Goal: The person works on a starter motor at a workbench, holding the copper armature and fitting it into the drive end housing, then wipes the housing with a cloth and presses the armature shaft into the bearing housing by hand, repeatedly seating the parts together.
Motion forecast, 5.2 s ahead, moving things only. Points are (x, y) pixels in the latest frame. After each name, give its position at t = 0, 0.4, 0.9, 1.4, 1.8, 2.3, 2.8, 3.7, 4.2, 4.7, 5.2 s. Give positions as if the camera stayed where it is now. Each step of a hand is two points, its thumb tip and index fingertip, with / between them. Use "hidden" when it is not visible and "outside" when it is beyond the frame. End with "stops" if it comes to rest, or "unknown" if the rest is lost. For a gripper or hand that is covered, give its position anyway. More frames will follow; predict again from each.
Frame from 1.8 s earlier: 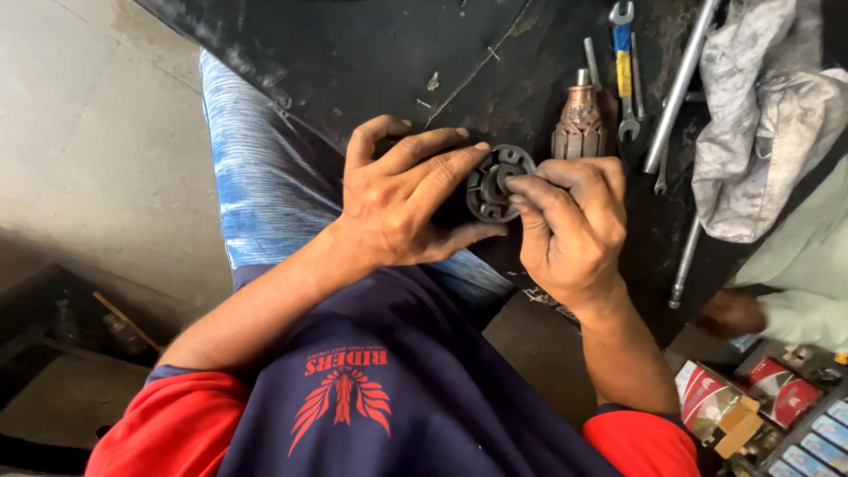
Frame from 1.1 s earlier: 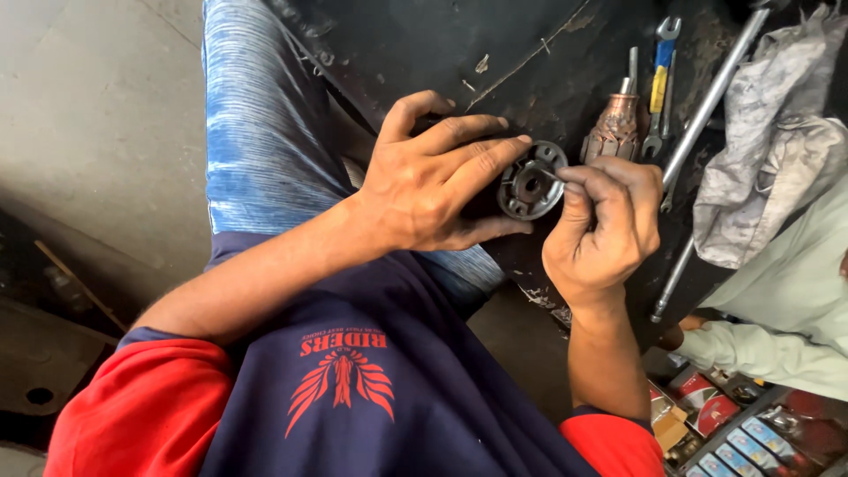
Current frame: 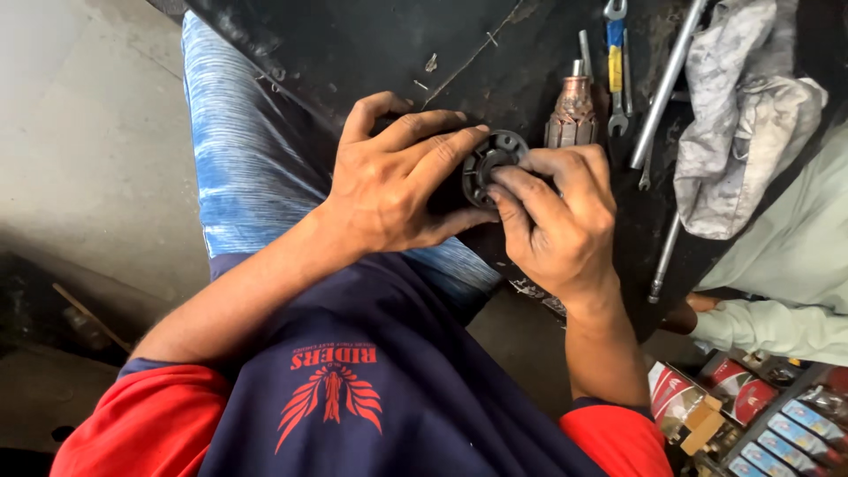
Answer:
round grey drive end housing: (497, 170) (496, 172) (498, 176) (495, 172) (498, 171) (494, 171) (544, 176) (548, 172) (518, 180) (535, 175) (551, 162)
copper armature with steel shaft: (572, 115) (572, 115) (612, 126) (640, 194) (604, 190) (554, 174) (609, 149) (600, 168) (575, 191) (574, 175) (606, 148)
left hand: (492, 205)/(481, 128) (493, 213)/(478, 131) (495, 215)/(476, 134) (492, 214)/(473, 131) (494, 214)/(476, 131) (489, 213)/(479, 128) (518, 221)/(500, 137) (519, 227)/(526, 139) (492, 205)/(516, 148) (506, 193)/(513, 151) (511, 182)/(503, 149)
right hand: (494, 182)/(500, 168) (551, 168)/(582, 153) (600, 144)/(615, 112) (606, 220)/(650, 166) (564, 221)/(618, 167) (525, 204)/(580, 144) (611, 183)/(611, 133) (587, 207)/(582, 138) (545, 221)/(622, 156) (553, 211)/(636, 147) (611, 183)/(626, 125)

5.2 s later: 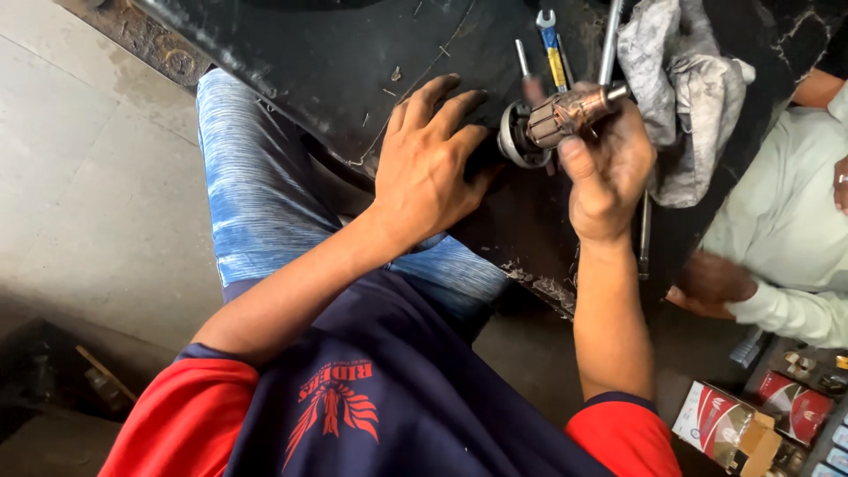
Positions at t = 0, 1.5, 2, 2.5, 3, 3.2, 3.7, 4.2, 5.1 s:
round grey drive end housing: (519, 136) (555, 126) (542, 134) (565, 126) (564, 108) (563, 105) (476, 78) (492, 101) (492, 101)
copper armature with steel shaft: (562, 117) (589, 105) (581, 120) (590, 116) (594, 96) (590, 91) (495, 107) (497, 121) (507, 138)
left hand: (493, 164)/(481, 136) (494, 167)/(497, 130) (494, 168)/(494, 134) (493, 166)/(494, 131) (509, 149)/(501, 115) (508, 133)/(501, 107) (400, 71)/(409, 39) (409, 85)/(418, 26) unknown
right hand: (570, 143)/(577, 98) (562, 113)/(567, 98) (582, 114)/(578, 127) (625, 95)/(559, 123) (606, 100)/(596, 88) (595, 107)/(585, 82) (526, 171)/(521, 134) (510, 162)/(530, 136) (513, 169)/(527, 153)

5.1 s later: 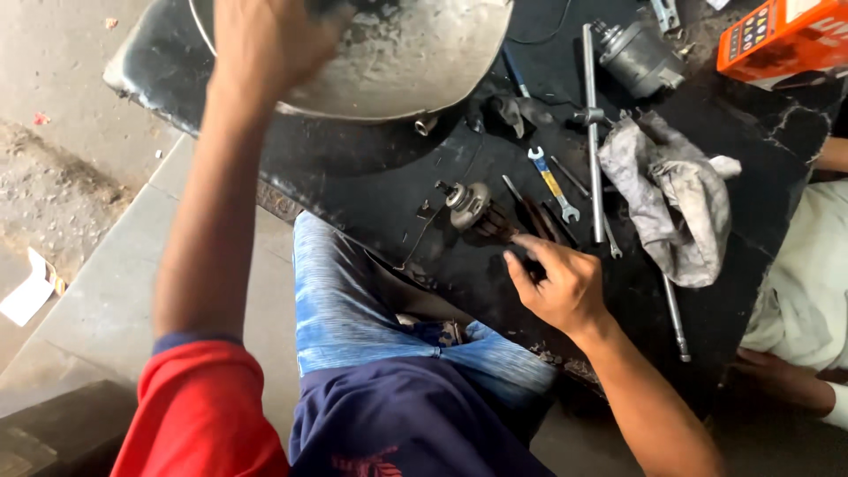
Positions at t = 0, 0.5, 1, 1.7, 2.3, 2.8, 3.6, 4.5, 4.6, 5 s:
hollow cylindrical motor casing: hidden hidden hidden (608, 216) (599, 191) (570, 171) (561, 165) (560, 150) (562, 148) (557, 140)
small dark grey cloth: (510, 115) (510, 115) (510, 115) (510, 115) (510, 115) (687, 156) (612, 158) (548, 193) (542, 195) (558, 178)
right hand: (509, 251)/(519, 237) (513, 248)/(522, 234) (533, 237)/(545, 216) (629, 233)/(581, 212) (525, 138)/(538, 113) (703, 160)/(725, 151) (605, 159)/(620, 141) (550, 160)/(559, 154) (545, 166)/(552, 167) (573, 157)/(556, 151)

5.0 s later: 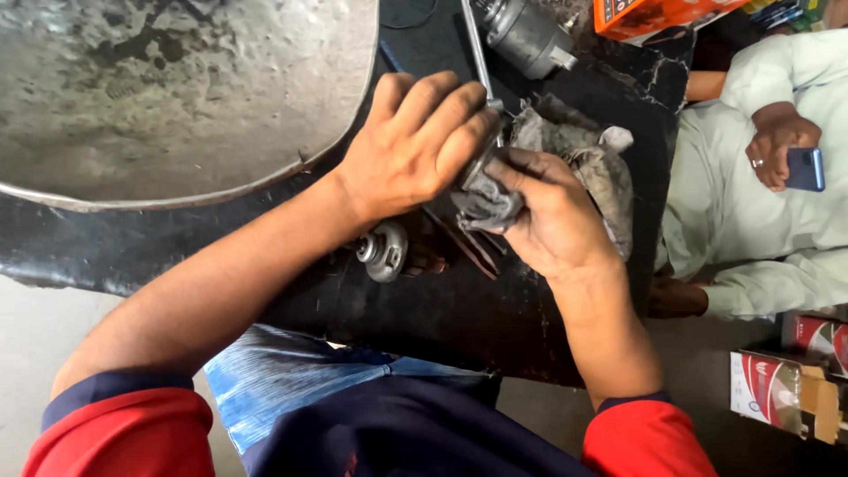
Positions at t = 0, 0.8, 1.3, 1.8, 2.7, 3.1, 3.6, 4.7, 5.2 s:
hollow cylindrical motor casing: (477, 156) (493, 189) (490, 165) (483, 193) (492, 215) (483, 216) (483, 173) (479, 156) (477, 189)
small dark grey cloth: (488, 196) (531, 183) (512, 187) (562, 221) (590, 190) (512, 179) (500, 254) (534, 137) (534, 137)
flat-tipped steel rod: (477, 248) (477, 248) (477, 248) (477, 248) (477, 248) (477, 248) (477, 248) (477, 248) (591, 177)
left hand: (466, 141)/(482, 109) (476, 194)/(509, 136) (468, 165)/(487, 125) (472, 200)/(486, 145) (502, 284)/(517, 205) (485, 275)/(487, 205) (482, 150)/(484, 138) (511, 225)/(489, 121) (486, 258)/(514, 184)
right hand: (498, 167)/(477, 163) (523, 165)/(537, 156) (526, 152)/(520, 148) (597, 209)/(589, 179) (582, 196)/(620, 178) (500, 188)/(514, 175) (493, 224)/(491, 219) (452, 203)/(454, 181) (619, 192)/(609, 194)

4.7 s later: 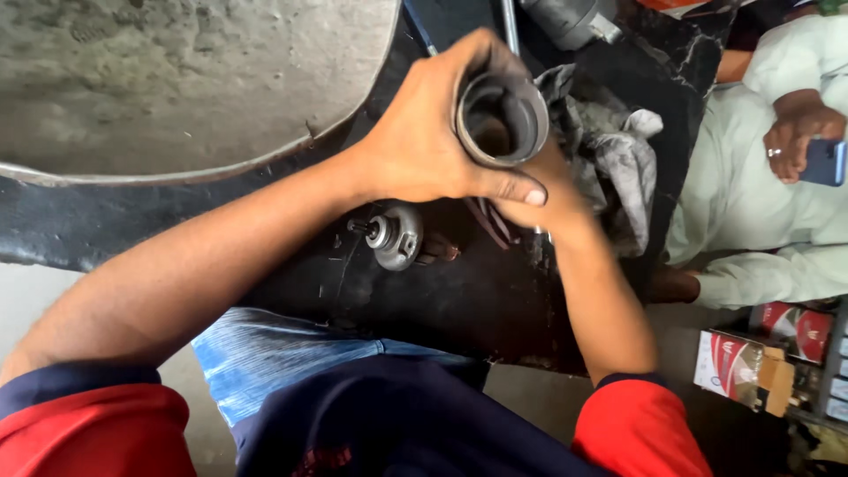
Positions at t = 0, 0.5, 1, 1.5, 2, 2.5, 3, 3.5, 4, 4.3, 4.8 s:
hollow cylindrical motor casing: (501, 119) (496, 157) (513, 167) (507, 192) (510, 220) (516, 175) (497, 198) (501, 193) (509, 182) (505, 179) (501, 180)
flat-tipped steel rod: (493, 219) (638, 142) (732, 185) (669, 115) (615, 138) (624, 141) (764, 36) (668, 78) (632, 90) (582, 113) (576, 130)
left hand: (533, 199)/(514, 76) (505, 235)/(538, 152) (502, 245)/(566, 164) (509, 264)/(554, 192) (483, 276)/(548, 211) (523, 248)/(559, 156) (495, 272)/(544, 194) (501, 263)/(544, 185) (521, 252)/(567, 185) (531, 239)/(536, 172) (526, 237)/(530, 162)
right hand: (463, 170)/(466, 146) (656, 163)/(642, 164) (749, 248)/(785, 248) (619, 171)/(645, 162) (570, 185)/(583, 179) (571, 175)/(597, 161) (777, 184)/(758, 136) (631, 150)/(653, 132) (608, 162)/(621, 130) (572, 165)/(551, 135) (570, 193)/(538, 144)

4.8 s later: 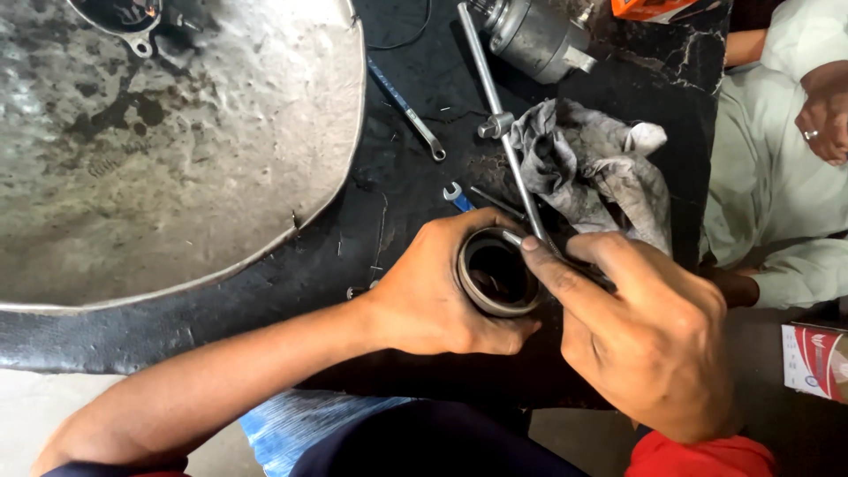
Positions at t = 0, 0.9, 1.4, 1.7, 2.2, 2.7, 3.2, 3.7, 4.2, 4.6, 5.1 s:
hollow cylindrical motor casing: (500, 272) (503, 298) (507, 286) (505, 286) (501, 314) (488, 327) (476, 298) (481, 306) (468, 298) (462, 291) (467, 291)
flat-tipped steel rod: (563, 262) (561, 270) (579, 265) (565, 263) (546, 283) (519, 291) (533, 271) (524, 274) (511, 269) (505, 257) (514, 257)
left hand: (529, 335)/(528, 248) (502, 380)/(533, 312) (520, 360)/(545, 290) (518, 355)/(531, 285) (495, 384)/(533, 336) (452, 390)/(497, 376) (478, 374)/(510, 322) (484, 363)/(495, 309) (470, 365)/(478, 318) (466, 354)/(472, 313) (469, 349)/(461, 299)
right hand: (571, 286)/(532, 244) (574, 284)/(521, 261) (581, 271)/(547, 250) (577, 276)/(526, 250) (556, 290)/(513, 274) (526, 297)/(484, 285) (546, 282)/(497, 267) (535, 291)/(496, 275) (534, 299)/(508, 285) (503, 272)/(497, 266) (523, 264)/(495, 260)

